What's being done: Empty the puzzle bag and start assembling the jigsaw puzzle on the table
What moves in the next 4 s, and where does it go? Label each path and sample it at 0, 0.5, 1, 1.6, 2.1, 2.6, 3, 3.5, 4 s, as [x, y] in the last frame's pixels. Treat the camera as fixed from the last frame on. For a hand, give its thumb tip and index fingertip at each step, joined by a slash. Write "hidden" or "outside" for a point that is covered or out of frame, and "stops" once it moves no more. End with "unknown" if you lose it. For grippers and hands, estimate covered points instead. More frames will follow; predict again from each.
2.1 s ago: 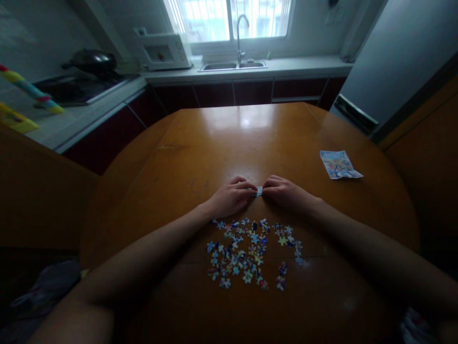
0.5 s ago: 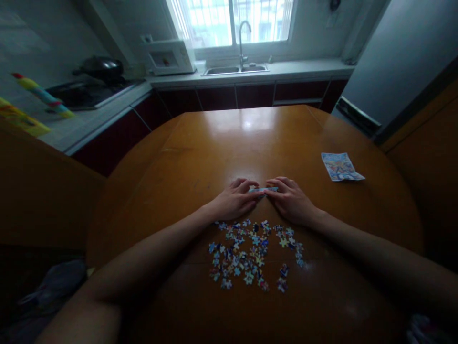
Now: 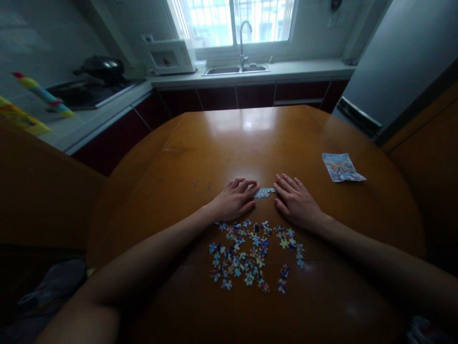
left hand: [255, 204]/[262, 189] [257, 205]/[265, 190] [256, 205]/[261, 187] [256, 205]/[265, 190] [256, 204]/[262, 186] [253, 195]/[259, 182] [242, 181]/[246, 179] [242, 182]/[246, 180] [231, 217]/[234, 220]
right hand: [276, 199]/[273, 184] [268, 212]/[263, 188] [270, 208]/[266, 185] [270, 209]/[262, 188] [272, 203]/[266, 182] [280, 192]/[270, 178] [291, 182]/[281, 179] [289, 184]/[282, 184] [289, 185]/[283, 185]

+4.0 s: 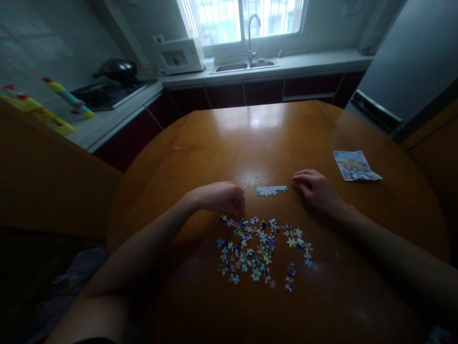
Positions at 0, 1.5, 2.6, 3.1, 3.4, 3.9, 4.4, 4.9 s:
light-blue puzzle piece: [231, 223] [260, 190] hidden hidden hidden hidden hidden hidden
left hand: [238, 214]/[241, 216] [262, 191]/[257, 190] [265, 202]/[274, 195] [267, 205]/[277, 193] [267, 204]/[277, 193] [265, 205]/[276, 193] [265, 203]/[274, 194] [265, 202]/[273, 189]
right hand: [297, 183]/[291, 183] [284, 192]/[279, 189] [285, 189]/[282, 191] [281, 192]/[277, 197] [281, 192]/[277, 197] [288, 186]/[279, 185] [280, 212]/[274, 185] [280, 211]/[273, 186]

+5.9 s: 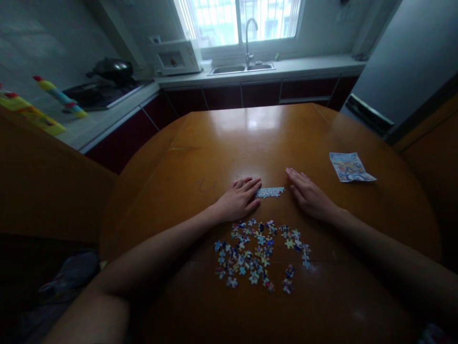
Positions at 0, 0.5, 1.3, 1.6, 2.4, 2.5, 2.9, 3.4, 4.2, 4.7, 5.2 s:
left hand: [261, 202]/[264, 183] [260, 201]/[265, 184] [260, 201]/[267, 186] [259, 201]/[268, 188] [261, 202]/[265, 185] [261, 202]/[265, 185] [261, 202]/[266, 185] [261, 202]/[266, 185] [253, 258]/[250, 261] [248, 258]/[249, 267] unknown
right hand: [291, 187]/[283, 171] [290, 186]/[280, 173] [288, 186]/[279, 176] [283, 194]/[273, 185] [281, 197]/[272, 187] [281, 198]/[272, 187] [282, 196]/[272, 185] [282, 197]/[272, 185] [283, 196]/[273, 185] [283, 196]/[274, 187] [286, 190]/[278, 184]

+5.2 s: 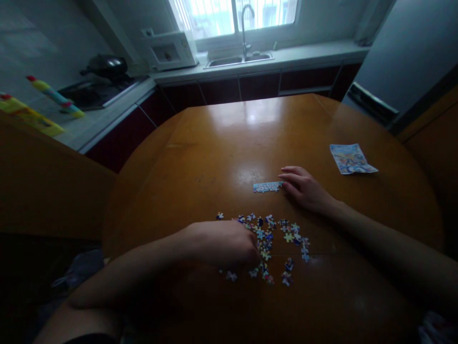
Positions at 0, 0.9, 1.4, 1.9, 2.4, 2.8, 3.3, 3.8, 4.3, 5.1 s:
pale blue-green puzzle piece: hidden [269, 194] [269, 195] [267, 193] [281, 185] hidden hidden hidden hidden hidden
right hand: [285, 184]/[277, 179] [269, 197]/[270, 197] [270, 195]/[273, 194] [275, 197]/[271, 200] [286, 189]/[282, 192] [285, 189]/[280, 194] [289, 186]/[280, 186] [274, 204]/[265, 182] [280, 199]/[275, 176] [276, 182]/[271, 172]

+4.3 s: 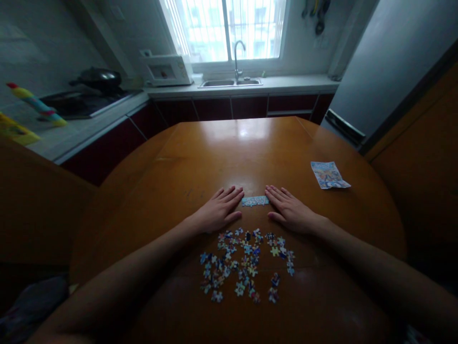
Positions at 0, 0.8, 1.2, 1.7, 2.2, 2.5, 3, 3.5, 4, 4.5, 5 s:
left hand: [242, 214]/[246, 193] [244, 198]/[244, 190] [243, 197]/[242, 188] [237, 189]/[240, 188] stops
right hand: [268, 213]/[263, 190] [264, 196]/[259, 187] [266, 191]/[260, 185] stops

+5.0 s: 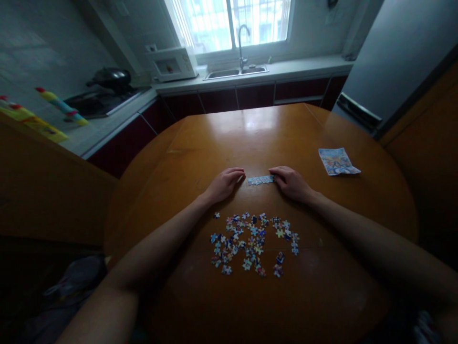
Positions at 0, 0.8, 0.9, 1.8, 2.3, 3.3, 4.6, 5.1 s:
left hand: [242, 177]/[247, 176] [243, 181]/[255, 179] [245, 183]/[255, 180] [246, 182]/[253, 175] stops

